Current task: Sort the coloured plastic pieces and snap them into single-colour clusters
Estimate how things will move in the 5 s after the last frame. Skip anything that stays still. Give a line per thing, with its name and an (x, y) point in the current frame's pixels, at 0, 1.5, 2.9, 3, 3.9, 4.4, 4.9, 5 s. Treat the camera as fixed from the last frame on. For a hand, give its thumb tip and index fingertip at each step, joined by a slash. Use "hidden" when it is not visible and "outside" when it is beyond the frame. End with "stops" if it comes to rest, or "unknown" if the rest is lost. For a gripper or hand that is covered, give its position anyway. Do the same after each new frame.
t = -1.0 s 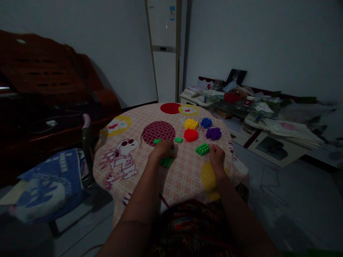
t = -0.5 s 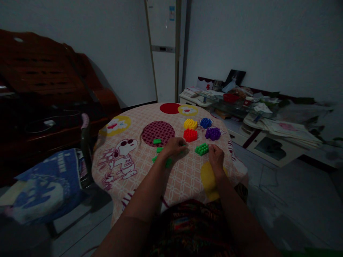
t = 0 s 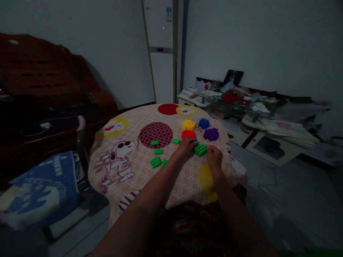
green plastic piece: (155, 143) (157, 141) (193, 149) (193, 149) hidden hidden hidden hidden
green plastic piece: (176, 141) (176, 141) (176, 141) (176, 141) (186, 142) (197, 152) hidden hidden
left hand: (196, 143)/(198, 145) (159, 142)/(158, 143) (192, 152)/(194, 147) (192, 152)/(194, 147) (183, 144)/(187, 141) (194, 154)/(199, 154) (165, 152)/(164, 150) (159, 160)/(158, 157)

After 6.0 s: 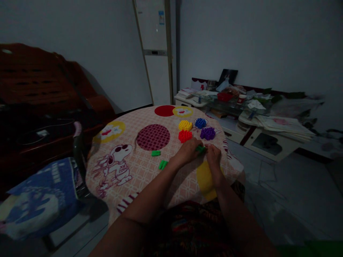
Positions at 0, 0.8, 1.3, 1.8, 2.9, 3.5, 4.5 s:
green plastic piece: (156, 153) (156, 153) (156, 153) (156, 153) (158, 153) (183, 142) hidden
green plastic piece: (163, 165) (163, 165) (163, 159) (188, 143) hidden hidden hidden
left hand: (198, 151)/(202, 147) (191, 154)/(191, 149) (160, 163)/(164, 161) (188, 142)/(188, 142) (156, 155)/(157, 153) (187, 143)/(185, 143) (199, 160)/(194, 140)

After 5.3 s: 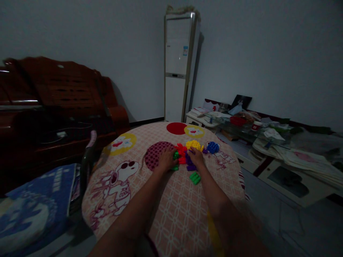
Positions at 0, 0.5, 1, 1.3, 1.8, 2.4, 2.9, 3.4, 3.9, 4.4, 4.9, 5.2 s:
green plastic cluster: (175, 160) (152, 156) (152, 156) hidden hidden hidden hidden hidden hidden hidden hidden hidden
red plastic cluster: (182, 153) (170, 145) (169, 145) hidden hidden hidden hidden hidden hidden hidden hidden hidden
yellow plastic cluster: (194, 146) (194, 146) (187, 150) (167, 155) hidden hidden hidden hidden hidden hidden hidden hidden
blue plastic cluster: (213, 148) (209, 147) (191, 144) (172, 148) hidden hidden hidden hidden hidden hidden hidden hidden
purple plastic cluster: (191, 162) (182, 168) (167, 166) (165, 169) hidden hidden hidden hidden hidden hidden hidden hidden
blue plastic piece: hidden hidden hidden (182, 137) (182, 137) (182, 137) (182, 137) (182, 137) (183, 138) (184, 147) (185, 157) (185, 157)
left hand: (178, 160)/(177, 150) (181, 154)/(182, 149) (173, 162)/(176, 160) (146, 155)/(144, 146) (165, 149)/(164, 143) (143, 149)/(139, 144) (169, 157)/(168, 147) (153, 159)/(154, 145) (142, 152)/(139, 146) (144, 150)/(143, 146) (149, 148)/(151, 145) (158, 153)/(159, 153)
right hand: (188, 152)/(188, 147) (209, 141)/(211, 138) (191, 143)/(191, 141) (168, 148)/(167, 143) (178, 141)/(176, 140) (172, 149)/(170, 147) (172, 145)/(171, 148) (185, 142)/(185, 140) (180, 139)/(180, 137) (167, 149)/(165, 153) (182, 144)/(182, 145) (182, 145)/(183, 146)

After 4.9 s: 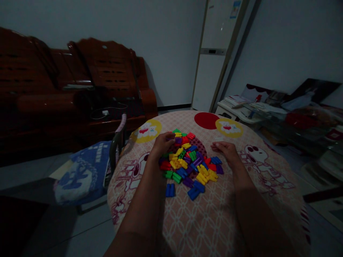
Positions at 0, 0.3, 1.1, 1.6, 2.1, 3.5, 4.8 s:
blue plastic piece: (215, 161) (215, 161) (213, 157) (217, 148) hidden (259, 152) (259, 152)
blue plastic piece: hidden hidden hidden hidden hidden (225, 143) (246, 156)
left hand: (174, 141)/(177, 137) (184, 148)/(184, 148) (195, 151)/(198, 148) (189, 149)/(194, 144) (190, 148)/(194, 144) (189, 146)/(191, 143) (189, 146)/(190, 143)
right hand: (215, 144)/(213, 144) (214, 145)/(214, 145) (216, 160)/(211, 158) (219, 151)/(218, 152) unknown

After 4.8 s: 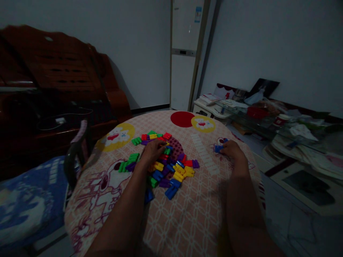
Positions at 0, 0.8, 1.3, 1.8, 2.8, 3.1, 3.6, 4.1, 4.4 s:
blue plastic piece: (218, 148) (227, 143) hidden hidden hidden hidden hidden hidden hidden
blue plastic piece: hidden hidden (169, 150) (174, 148) (238, 141) (232, 143) (230, 145) stops
left hand: (165, 147)/(167, 144) (165, 147)/(167, 144) (159, 146)/(164, 142) (170, 149)/(172, 146) (170, 145)/(172, 142) (169, 144)/(171, 142) (149, 139)/(151, 137) (137, 147)/(139, 146) (150, 158)/(154, 155)
right hand: (222, 151)/(222, 152) (226, 144)/(225, 142) (207, 139)/(206, 139) (185, 146)/(183, 146) (237, 144)/(238, 144) (234, 148)/(234, 147) (233, 150)/(230, 148) unknown

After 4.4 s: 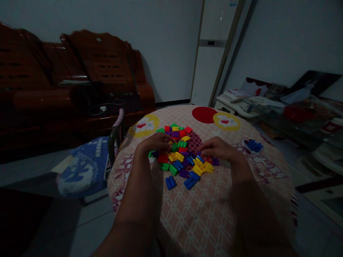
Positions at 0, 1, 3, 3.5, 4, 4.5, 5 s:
blue plastic piece: hidden (191, 153) (262, 148) (264, 147) (264, 148) (264, 149) (263, 152)
left hand: (172, 148)/(175, 146) (178, 138)/(179, 136) stops
right hand: (202, 155)/(199, 154) (188, 159)/(187, 150) (258, 151)/(263, 150) (258, 150)/(262, 148) unknown

